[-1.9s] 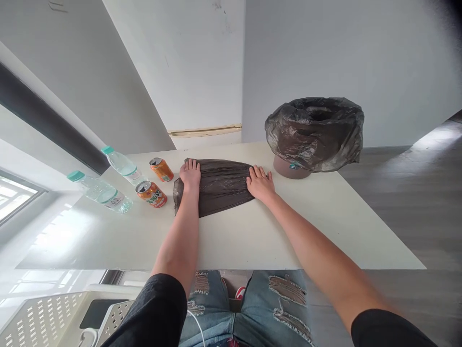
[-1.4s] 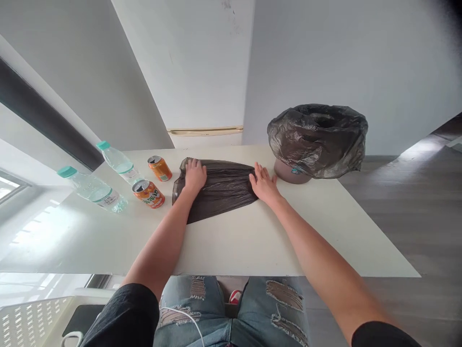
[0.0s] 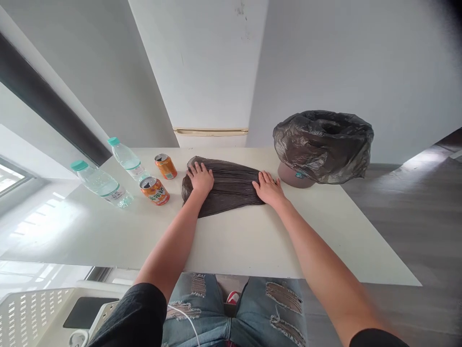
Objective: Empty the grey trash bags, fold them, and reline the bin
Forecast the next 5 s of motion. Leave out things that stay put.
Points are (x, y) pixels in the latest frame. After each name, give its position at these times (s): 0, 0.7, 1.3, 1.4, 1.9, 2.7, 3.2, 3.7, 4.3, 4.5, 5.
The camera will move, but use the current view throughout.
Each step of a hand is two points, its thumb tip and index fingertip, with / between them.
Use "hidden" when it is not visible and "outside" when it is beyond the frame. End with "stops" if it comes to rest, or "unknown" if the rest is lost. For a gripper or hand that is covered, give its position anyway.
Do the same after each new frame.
left hand: (211, 171)/(203, 164) (233, 182)/(228, 170) (231, 181)/(228, 170) (231, 181)/(228, 170) (233, 181)/(231, 170) (222, 166)/(215, 158) (255, 175)/(254, 168) (219, 166)/(217, 158) (209, 162)/(207, 154) (222, 163)/(220, 156) (235, 177)/(236, 168)
right hand: (255, 180)/(261, 172) (250, 180)/(258, 171) (236, 189)/(240, 176) (235, 190)/(240, 177) (250, 181)/(256, 172) (256, 175)/(260, 167) (257, 178)/(258, 171) stops

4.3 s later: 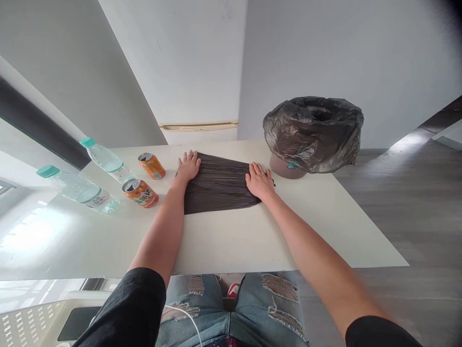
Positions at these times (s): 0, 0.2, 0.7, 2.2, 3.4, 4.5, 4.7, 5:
flattened grey trash bag: (219, 183) (220, 185) (219, 187) (217, 180) (224, 198) (223, 204) (222, 205) (222, 199)
left hand: (199, 159)/(196, 152) (211, 159)/(209, 153) (226, 173)/(227, 163) (225, 193)/(225, 186) (211, 186)/(200, 177) (206, 178)/(204, 170) (205, 185)/(207, 185) (248, 256)/(241, 243)
right hand: (248, 173)/(251, 164) (248, 174)/(250, 165) (248, 174)/(250, 165) (256, 169)/(254, 171) (264, 199)/(263, 208) (244, 186)/(239, 178) (244, 180)/(239, 177) (243, 181)/(239, 184)

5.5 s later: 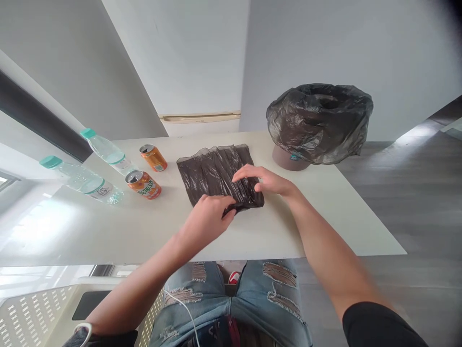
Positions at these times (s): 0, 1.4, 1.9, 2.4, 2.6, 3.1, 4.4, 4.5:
flattened grey trash bag: (219, 178) (215, 194) (221, 190) (219, 186) (215, 184) (214, 186) (209, 188) (210, 188)
left hand: (232, 210)/(236, 211) (197, 192)/(201, 200) (200, 192)/(197, 200) (200, 190)/(200, 192) (200, 192)/(199, 185) (189, 201)/(190, 190) (179, 201)/(182, 186) (179, 200)/(181, 186)
right hand: (255, 191)/(234, 184) (259, 217)/(254, 207) (239, 185)/(231, 176) (242, 167)/(242, 168) (241, 164)/(241, 166) (241, 171)/(242, 171) (238, 178)/(230, 169) (239, 178)/(230, 168)

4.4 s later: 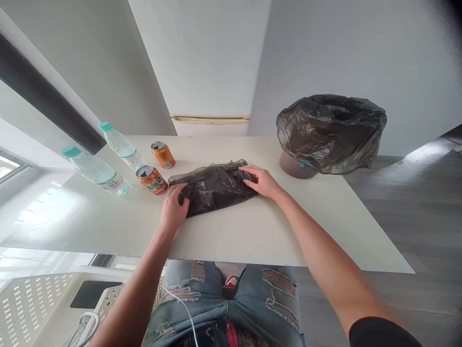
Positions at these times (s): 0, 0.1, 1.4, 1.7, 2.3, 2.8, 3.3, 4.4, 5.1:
flattened grey trash bag: (215, 188) (216, 188) (228, 178) (228, 179) (230, 180) (229, 179) (228, 178) (226, 176) (237, 182)
left hand: (185, 198)/(189, 184) (185, 198)/(188, 184) (219, 185)/(217, 170) (224, 178)/(222, 164) (232, 177)/(228, 164) (232, 177)/(228, 164) (222, 173)/(218, 161) (193, 162)/(192, 164) (201, 171)/(204, 170)
right hand: (245, 180)/(237, 171) (245, 181)/(237, 171) (247, 183)/(242, 175) (241, 175)/(234, 164) (236, 181)/(236, 169) (236, 177)/(234, 165) (240, 176)/(243, 162) (237, 184)/(235, 169) (268, 175)/(257, 177)

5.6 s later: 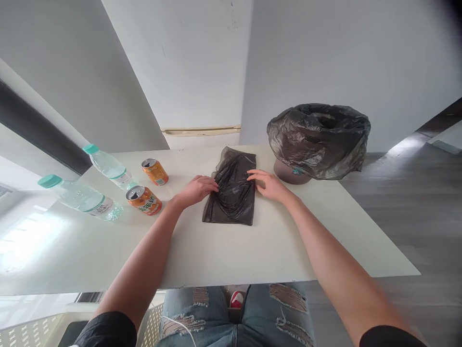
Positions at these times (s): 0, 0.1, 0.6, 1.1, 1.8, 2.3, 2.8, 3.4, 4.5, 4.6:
flattened grey trash bag: (232, 187) (232, 188) (228, 184) (226, 183) (237, 188) (237, 196) (237, 200) (238, 196) (232, 187) (233, 188)
left hand: (211, 190)/(220, 193) (214, 191)/(216, 194) (209, 183)/(211, 186) (209, 181)/(209, 183) (219, 194)/(217, 195) (222, 198)/(223, 188) (221, 202)/(225, 194) (219, 202)/(228, 187) (211, 185)/(210, 181) (213, 191)/(214, 185)
right hand: (259, 185)/(246, 183) (257, 190)/(245, 188) (247, 204)/(246, 204) (242, 198)/(236, 194) (252, 180)/(251, 184) (246, 193)/(243, 188) (248, 198)/(244, 196) (249, 182)/(247, 182) (251, 183)/(253, 175) (250, 182)/(251, 166)

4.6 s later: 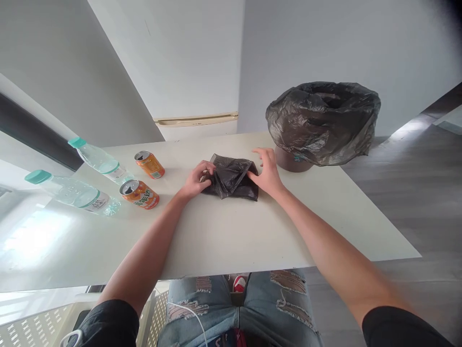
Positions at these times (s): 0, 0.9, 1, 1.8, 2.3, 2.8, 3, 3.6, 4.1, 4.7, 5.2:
left hand: (210, 183)/(211, 176) (214, 177)/(213, 171) (212, 173)/(211, 170) (207, 164)/(212, 166) (216, 171)/(214, 160) (216, 173)/(219, 166) (215, 175)/(218, 168) (229, 178)/(231, 165) (234, 186)/(230, 171) stops
right hand: (248, 172)/(249, 155) (248, 164)/(254, 166) (248, 167)/(254, 170) (251, 162)/(252, 157) (250, 167)/(253, 155) (247, 169)/(240, 160) (243, 172)/(236, 164) (233, 175)/(228, 163) (233, 181)/(229, 166) unknown

